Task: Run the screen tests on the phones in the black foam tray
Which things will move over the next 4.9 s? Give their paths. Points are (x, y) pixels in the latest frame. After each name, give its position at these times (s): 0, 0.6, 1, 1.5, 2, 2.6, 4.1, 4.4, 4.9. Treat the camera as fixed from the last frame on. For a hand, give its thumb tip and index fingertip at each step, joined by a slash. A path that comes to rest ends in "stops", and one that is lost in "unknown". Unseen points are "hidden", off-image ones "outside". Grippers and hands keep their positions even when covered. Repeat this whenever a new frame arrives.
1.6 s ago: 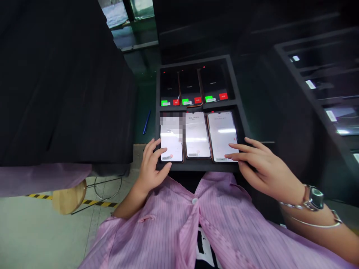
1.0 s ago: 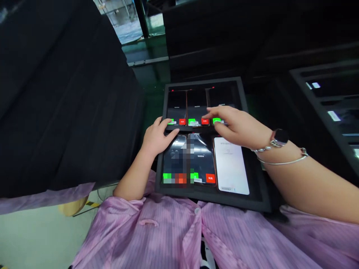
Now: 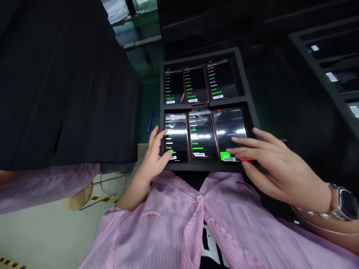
left hand: (169, 148)/(167, 129) (188, 89)/(175, 83) (181, 193)/(177, 167) (179, 140)/(170, 128) (178, 159)/(169, 137) (179, 157)/(168, 138) (177, 158)/(169, 142) (179, 158)/(166, 138) (180, 157)/(169, 137)
right hand: (237, 158)/(227, 153) (195, 85)/(201, 78) (236, 176)/(224, 157) (204, 143)/(209, 131) (216, 151)/(211, 132) (218, 168)/(215, 144) (200, 147)/(207, 129) (206, 147)/(209, 124) (209, 174)/(205, 159)

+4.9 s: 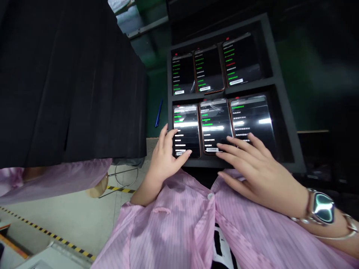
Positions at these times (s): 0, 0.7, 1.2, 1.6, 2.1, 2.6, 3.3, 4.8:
left hand: (189, 152)/(177, 131) (184, 148)/(179, 131) (184, 148)/(174, 125) (184, 140)/(171, 114) (182, 65)/(175, 65) (181, 82)/(170, 71) (182, 78)/(178, 73) (178, 79)/(179, 87)
right hand: (223, 171)/(218, 154) (219, 169)/(213, 147) (249, 145)/(254, 115) (262, 121)/(269, 86) (202, 71)/(210, 61) (211, 78)/(206, 66) (204, 84)/(203, 79) (200, 92)/(202, 90)

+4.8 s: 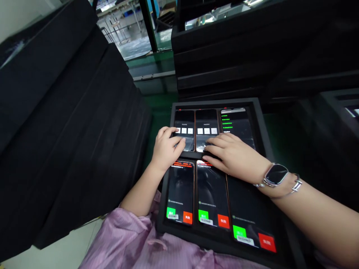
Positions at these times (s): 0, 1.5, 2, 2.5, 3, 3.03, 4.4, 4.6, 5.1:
left hand: (183, 138)/(184, 143) (188, 141)/(181, 124) (184, 140)/(178, 125) (188, 139)/(184, 124) (193, 143)/(192, 143) stops
right hand: (203, 156)/(205, 150) (216, 144)/(219, 124) (238, 145)/(243, 129) (236, 145)/(237, 131) (232, 145)/(234, 130) (231, 145)/(234, 129) (230, 149)/(232, 148) stops

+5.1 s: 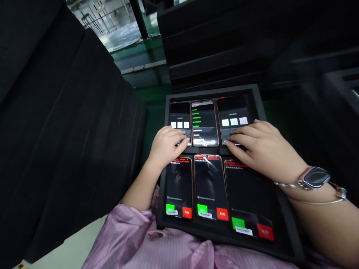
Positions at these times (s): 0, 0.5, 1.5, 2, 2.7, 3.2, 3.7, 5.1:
left hand: (188, 138)/(188, 139) (193, 141)/(187, 120) (181, 133)/(174, 115) (173, 135)/(168, 122) (171, 205)/(166, 183) (170, 204)/(168, 182) (171, 205)/(168, 185) (195, 231)/(198, 214)
right hand: (226, 144)/(229, 142) (225, 142)/(229, 140) (232, 139)/(236, 123) (245, 140)/(252, 127) (241, 137)/(239, 123) (236, 145)/(236, 144) (238, 141)/(234, 124) (234, 142)/(236, 137)

